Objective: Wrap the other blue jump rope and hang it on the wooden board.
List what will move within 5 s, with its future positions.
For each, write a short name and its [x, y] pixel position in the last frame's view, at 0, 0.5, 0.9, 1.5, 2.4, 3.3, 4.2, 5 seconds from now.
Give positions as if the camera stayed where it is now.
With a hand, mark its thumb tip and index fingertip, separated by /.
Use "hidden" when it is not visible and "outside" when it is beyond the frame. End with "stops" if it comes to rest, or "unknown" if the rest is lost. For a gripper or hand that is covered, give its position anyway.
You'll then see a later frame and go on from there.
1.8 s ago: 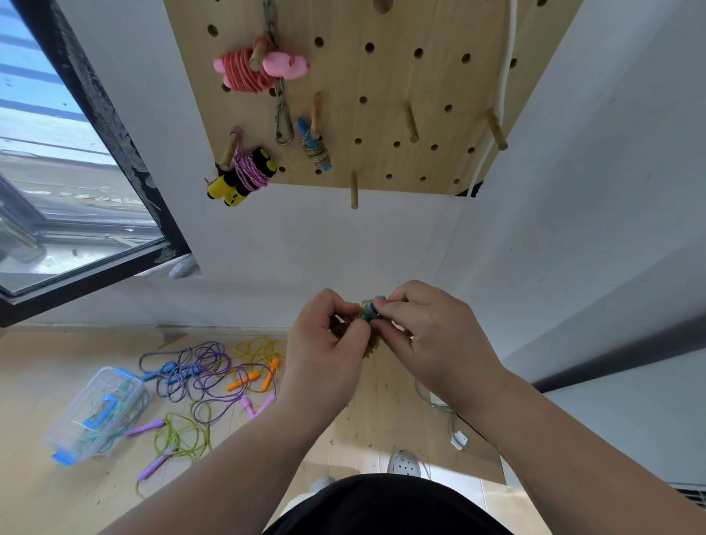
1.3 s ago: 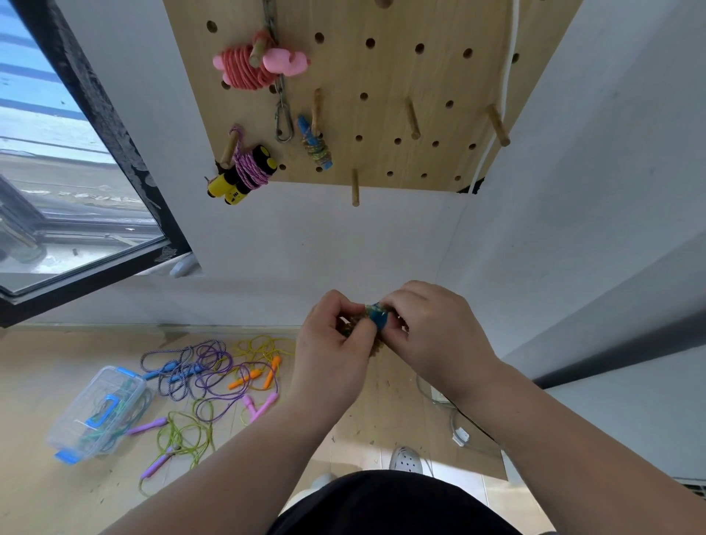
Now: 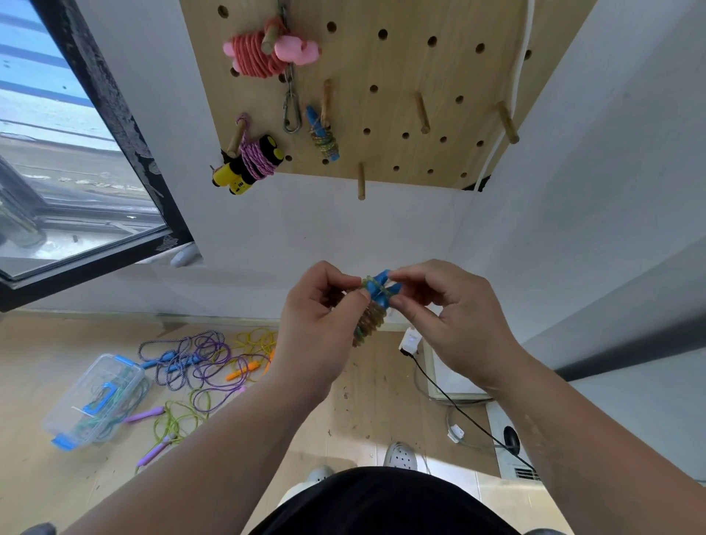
blue-handled jump rope with tan cord: [372, 309] [366, 313] [366, 316] [363, 320] [352, 295] [428, 242] [381, 102] outside
left hand: [358, 290]/[357, 292] [357, 291]/[355, 291] [360, 294]/[356, 299] [368, 299]/[368, 298] [378, 299]/[368, 284] [427, 228]/[425, 232] [372, 63]/[371, 96] outside
right hand: [391, 300]/[385, 285] [393, 306]/[387, 290] [391, 301]/[388, 297] [384, 305]/[382, 308] [385, 257]/[376, 260] [428, 200]/[427, 204] [382, 59]/[377, 60] outside

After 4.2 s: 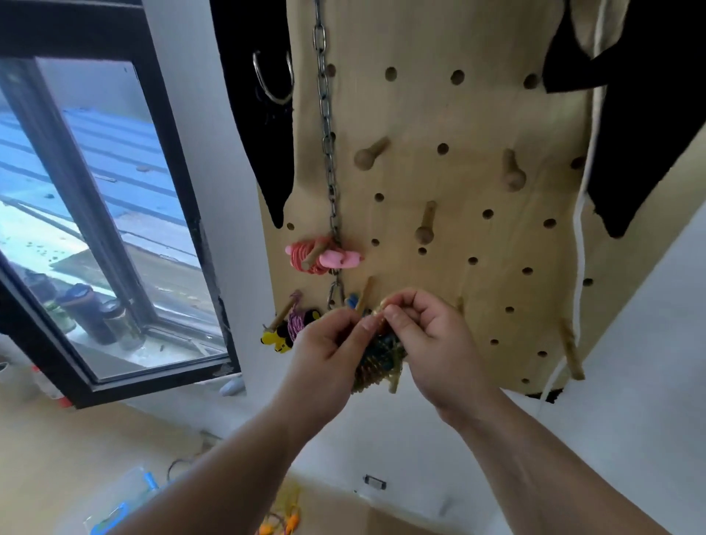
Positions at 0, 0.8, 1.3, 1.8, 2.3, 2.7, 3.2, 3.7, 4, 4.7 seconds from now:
blue-handled jump rope with tan cord: [377, 355] [376, 204] [380, 198] [383, 188] [390, 182] [393, 188] [384, 197] [382, 210] [375, 225] [375, 225]
left hand: [374, 315]/[374, 340] [348, 160]/[348, 186] [351, 145]/[360, 166] [357, 151]/[369, 166] [360, 148]/[366, 167] [367, 150]/[363, 163] [371, 175]/[366, 177] [367, 191]/[361, 186] [349, 249]/[344, 237] [188, 532]/[173, 519]
right hand: [388, 308]/[380, 311] [377, 164]/[373, 146] [384, 154]/[374, 146] [387, 150]/[379, 147] [389, 177]/[381, 142] [396, 197]/[397, 141] [376, 212]/[381, 160] [391, 233]/[391, 175] [395, 276]/[395, 233] [250, 520]/[256, 485]

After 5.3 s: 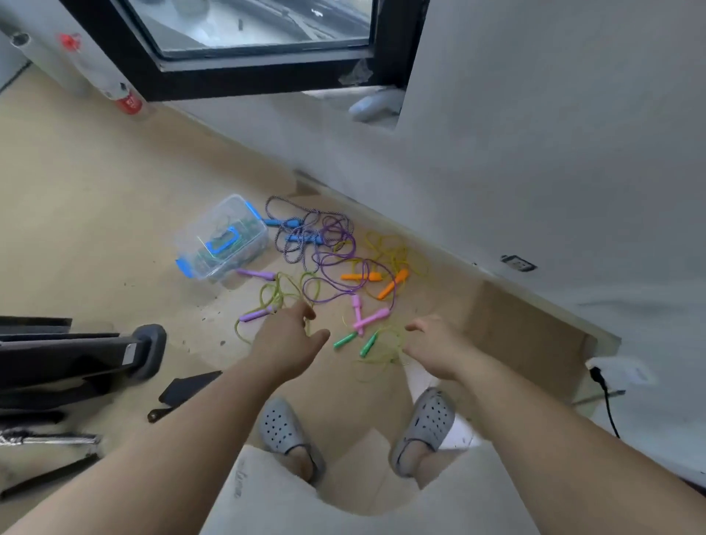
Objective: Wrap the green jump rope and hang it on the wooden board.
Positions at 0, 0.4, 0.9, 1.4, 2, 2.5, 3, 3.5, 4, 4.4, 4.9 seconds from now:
green-handled jump rope with yellow-green cord: [362, 344] [362, 344] [364, 344] [367, 359] [376, 399] [431, 435] outside outside hidden hidden hidden
left hand: [326, 329]/[312, 318] [346, 341]/[346, 328] [356, 349]/[352, 338] [352, 353]/[348, 349] [358, 405]/[353, 400] [400, 439]/[395, 424] unknown
right hand: [405, 343]/[405, 327] [374, 343]/[373, 340] [362, 347]/[365, 339] [375, 349]/[372, 340] [388, 376]/[391, 384] [483, 419]/[467, 420] unknown

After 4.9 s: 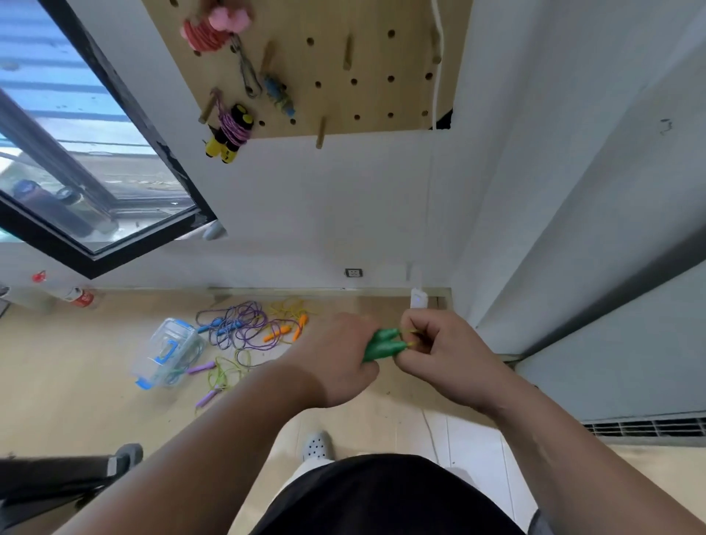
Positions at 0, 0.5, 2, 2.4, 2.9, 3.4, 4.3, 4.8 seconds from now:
green-handled jump rope with yellow-green cord: [383, 345] [351, 313] [365, 329] [366, 332] [368, 333] [372, 331] [413, 349] [410, 351]
left hand: [371, 356]/[372, 347] [380, 314]/[366, 308] [375, 286]/[392, 319] [370, 291]/[405, 316] [380, 288]/[397, 321] [384, 300]/[400, 304] [435, 369]/[420, 337] [435, 374]/[404, 347]
right hand: [401, 358]/[423, 353] [405, 346]/[410, 378] [412, 355]/[393, 336] [421, 352]/[392, 330] [395, 344]/[373, 331] [406, 334]/[383, 324] [436, 328]/[428, 314] [434, 339]/[435, 322]

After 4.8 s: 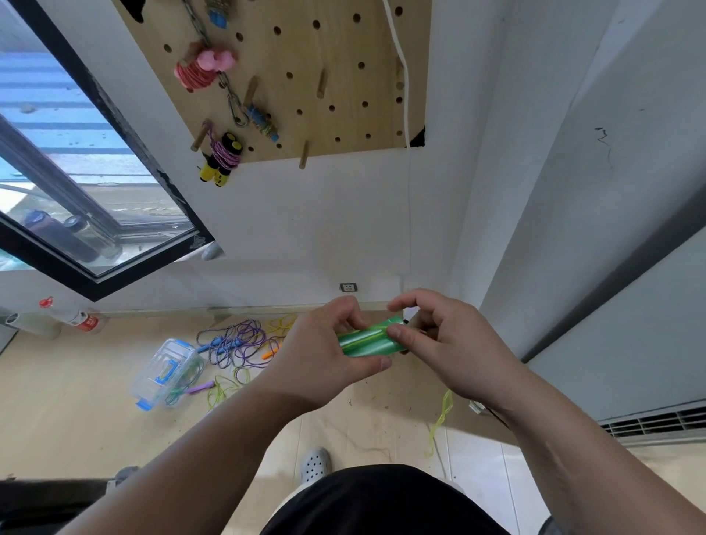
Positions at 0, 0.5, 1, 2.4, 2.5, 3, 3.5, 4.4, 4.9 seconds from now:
green-handled jump rope with yellow-green cord: [366, 341] [377, 345] [376, 326] [367, 310] [367, 305] [393, 356] [367, 318] [390, 376] [371, 328]
left hand: [390, 361]/[360, 337] [397, 364]/[367, 340] [396, 343]/[359, 325] [378, 313]/[347, 310] [374, 303]/[345, 305] [405, 370]/[379, 343] [384, 331]/[351, 324] [399, 395]/[384, 370] [374, 331]/[357, 322]
right hand: [388, 329]/[389, 314] [402, 329]/[405, 334] [414, 329]/[423, 332] [405, 323]/[390, 317] [408, 322]/[406, 326] [414, 338]/[416, 356] [393, 320]/[386, 327] [407, 330]/[433, 342] [392, 336]/[381, 332]

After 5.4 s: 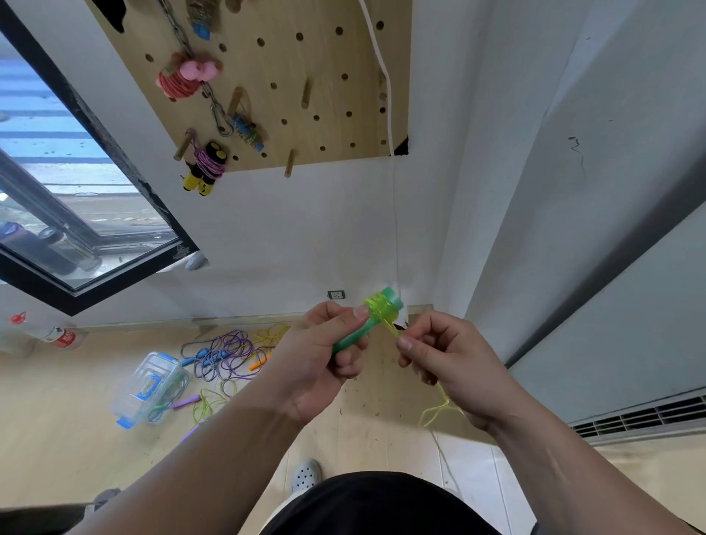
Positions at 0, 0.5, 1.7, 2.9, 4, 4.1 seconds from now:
green-handled jump rope with yellow-green cord: [368, 318] [389, 390] [407, 343] [381, 334] [390, 291] [395, 291]
left hand: [371, 315]/[347, 326] [400, 407]/[381, 382] [397, 339]/[392, 334] [389, 344]/[373, 333] [378, 292]/[369, 290] [379, 289]/[375, 289]
right hand: [396, 344]/[405, 349] [397, 363]/[403, 364] [408, 353]/[408, 362] [405, 334]/[400, 339] [409, 322]/[406, 323] [411, 320]/[411, 326]

